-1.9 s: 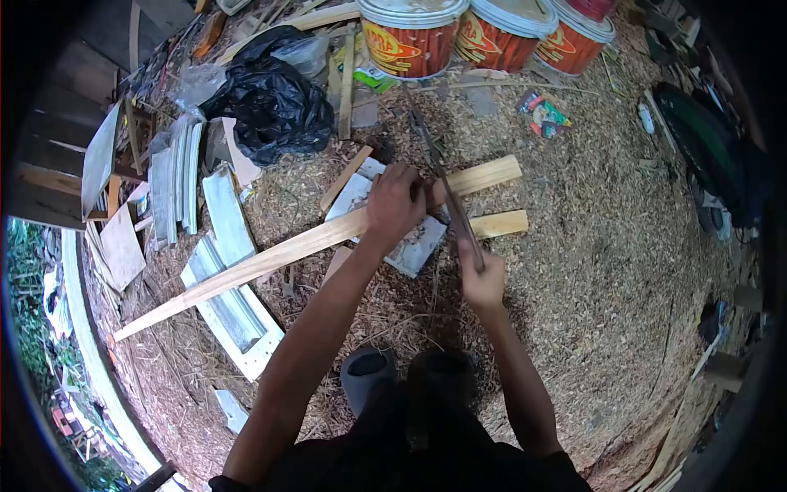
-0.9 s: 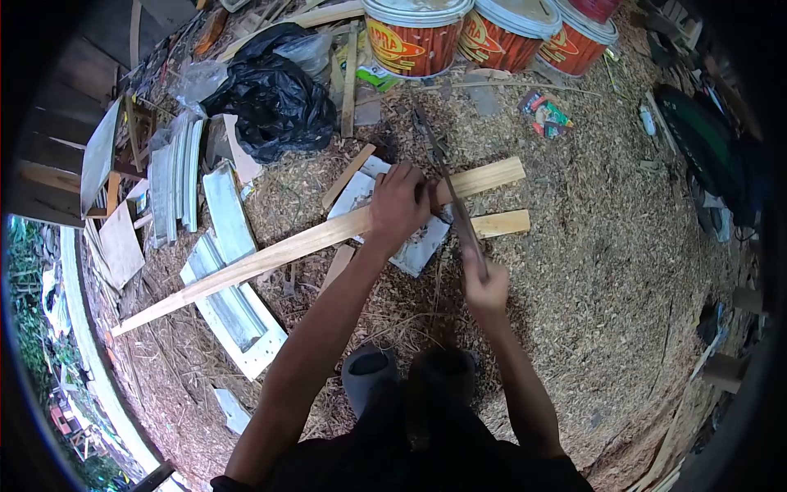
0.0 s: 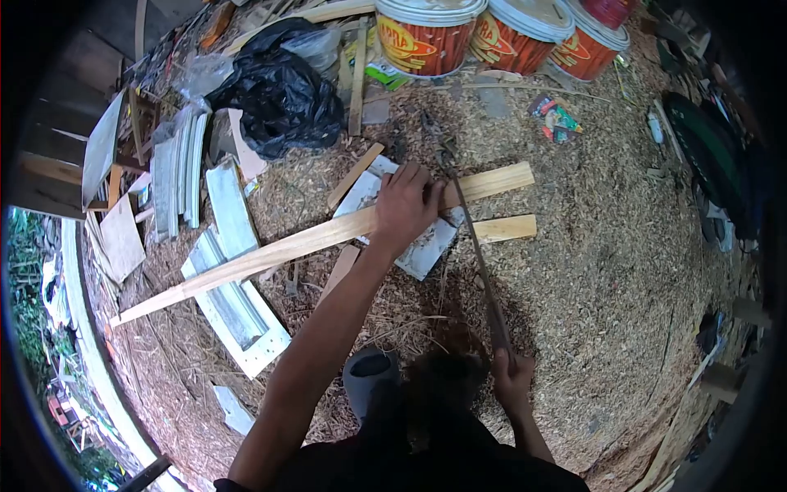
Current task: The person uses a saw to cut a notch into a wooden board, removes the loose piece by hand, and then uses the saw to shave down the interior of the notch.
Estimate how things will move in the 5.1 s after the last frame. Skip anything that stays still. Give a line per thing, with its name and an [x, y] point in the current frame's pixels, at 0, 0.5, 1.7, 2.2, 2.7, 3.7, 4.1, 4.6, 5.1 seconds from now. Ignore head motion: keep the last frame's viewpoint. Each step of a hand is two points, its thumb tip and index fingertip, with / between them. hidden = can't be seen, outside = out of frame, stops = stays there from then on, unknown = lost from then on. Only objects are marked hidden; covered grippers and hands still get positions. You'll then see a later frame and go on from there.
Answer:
hand saw with wooden handle: [481, 262] [474, 241] [477, 254] [481, 259] [476, 249] [465, 205] [463, 200] [469, 221] [478, 254]
right hand: [496, 340]/[492, 359] [486, 320]/[483, 336] [489, 334]/[481, 348] [494, 342]/[490, 362] [489, 327]/[485, 349] [475, 254]/[475, 284] [470, 248]/[473, 277] [480, 275]/[481, 303] [490, 333]/[489, 351]

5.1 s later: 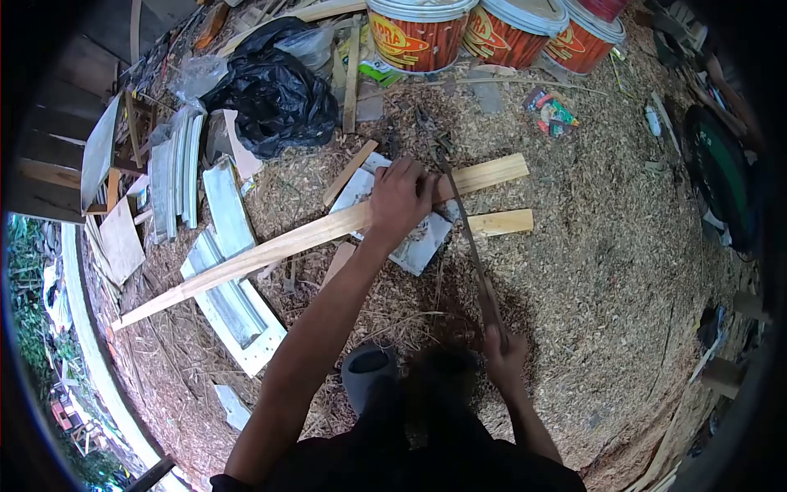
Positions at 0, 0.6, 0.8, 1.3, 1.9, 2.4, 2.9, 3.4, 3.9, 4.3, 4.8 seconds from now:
hand saw with wooden handle: [473, 250] [470, 237] [451, 177] [460, 209] [450, 172] [459, 202] [468, 226] [475, 255] [474, 252] [462, 213] [469, 232]
right hand: [487, 328]/[486, 347] [485, 303]/[483, 324] [466, 219]/[469, 253] [473, 259]/[477, 289] [465, 217]/[474, 255] [469, 243]/[472, 277] [479, 284]/[478, 307] [489, 329]/[487, 353] [490, 327]/[486, 352] [470, 258]/[472, 291] [485, 291]/[489, 321]

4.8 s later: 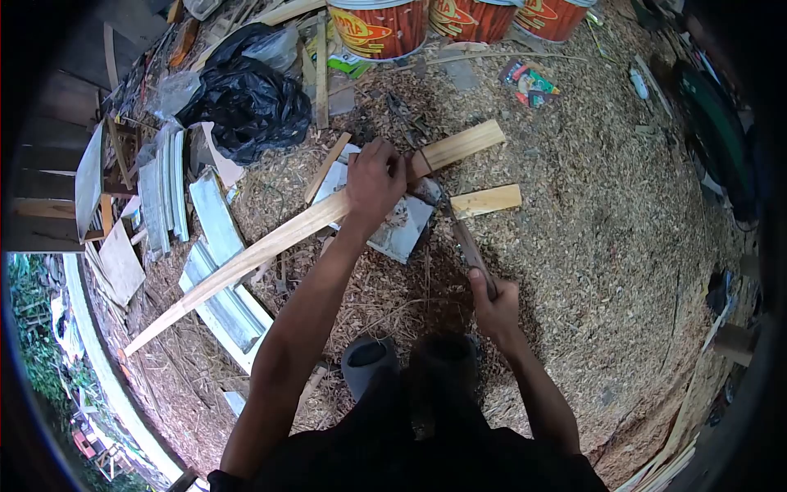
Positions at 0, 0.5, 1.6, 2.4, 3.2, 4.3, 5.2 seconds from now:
hand saw with wooden handle: [451, 213] [461, 233] [457, 224] [444, 195] [425, 159] [432, 165] [463, 196]
long pale wooden board: [321, 215] [316, 214] [314, 214] [319, 212] [316, 214] [286, 250] [324, 231]
left hand: [403, 158]/[395, 161] [399, 153]/[388, 155] [403, 152]/[391, 157] [402, 152]/[392, 159] [401, 155]/[393, 158] [407, 179]/[400, 167] [409, 157]/[404, 164]
right hand: [473, 273]/[482, 303] [485, 308]/[482, 328] [482, 302]/[484, 326] [467, 260]/[472, 288] [446, 208]/[458, 244] [445, 207]/[448, 233] [475, 238]/[476, 266]

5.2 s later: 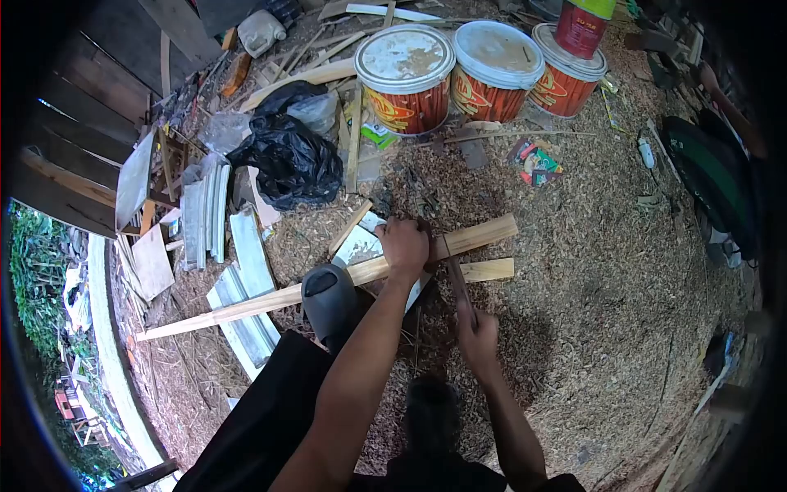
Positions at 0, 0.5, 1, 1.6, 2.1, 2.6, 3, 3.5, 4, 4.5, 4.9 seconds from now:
hand saw with wooden handle: [455, 268] [459, 285] [460, 288] [465, 308] [465, 315] [460, 294] [450, 260] [448, 253] [453, 263] [452, 267] [463, 307]
long pale wooden board: [341, 280] [355, 275] [358, 274] [354, 276] [361, 274] [359, 274] [362, 273] stops
left hand: [418, 229]/[414, 233] [419, 226]/[415, 232] [421, 229]/[419, 233] [420, 232]/[418, 234] [423, 221]/[419, 232] [426, 225]/[418, 232] [425, 229]/[416, 224] [420, 230]/[410, 217] [420, 232]/[411, 221] [417, 233]/[405, 214] [420, 230]/[412, 222]
right hand: [459, 304]/[460, 327] [466, 329]/[465, 349] [468, 332]/[470, 354] [475, 369]/[469, 376] [475, 374]/[473, 385] [468, 344]/[467, 355] [458, 296]/[458, 318] [454, 286]/[456, 307] [458, 299]/[459, 318] [458, 303]/[459, 318] [471, 356]/[470, 370]

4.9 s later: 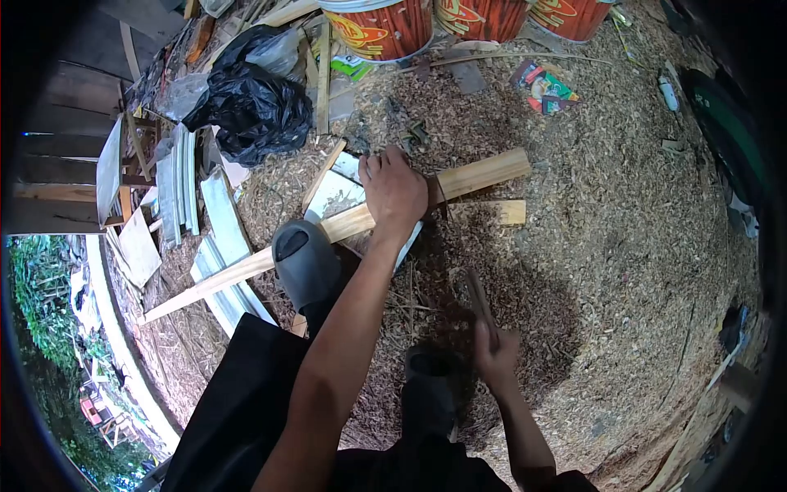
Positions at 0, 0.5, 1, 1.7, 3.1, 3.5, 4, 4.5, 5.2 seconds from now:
hand saw with wooden handle: [465, 262] [468, 267] [469, 272] [441, 199] [459, 240] [440, 197] [445, 208] [442, 203] [467, 266]
right hand: [476, 323]/[476, 339] [479, 333]/[482, 348] [479, 337]/[476, 341] [452, 245]/[451, 264] [473, 294]/[470, 302] [447, 233]/[448, 247] [453, 247]/[461, 276] [453, 246]/[453, 260] [478, 327]/[474, 331]

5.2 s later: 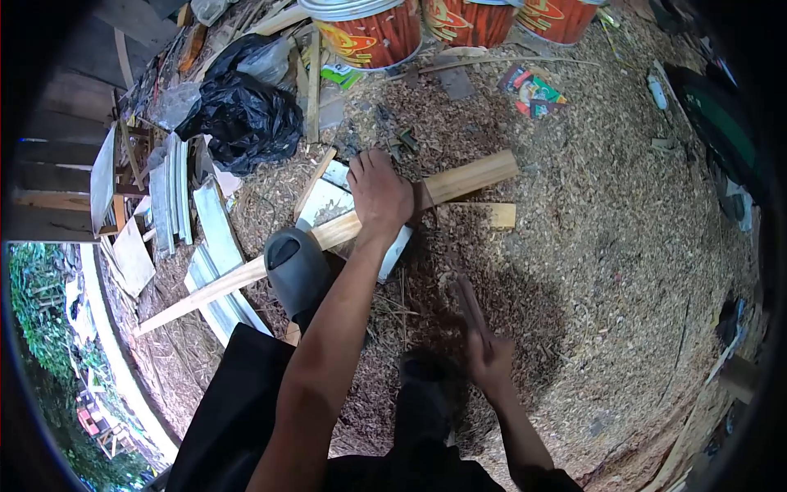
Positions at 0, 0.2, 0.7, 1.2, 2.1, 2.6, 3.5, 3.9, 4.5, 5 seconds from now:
hand saw with wooden handle: [457, 271] [447, 240] [455, 264] [458, 277] [458, 273] [451, 250] [436, 209] [459, 268] [445, 231] [454, 258]
right hand: [471, 331]/[466, 335] [457, 289]/[458, 308] [463, 322]/[462, 325] [468, 343]/[465, 343] [471, 337]/[470, 341] [464, 304]/[462, 309] [444, 244]/[448, 270] [473, 331]/[470, 341] [454, 277]/[457, 294] [467, 316]/[467, 318]

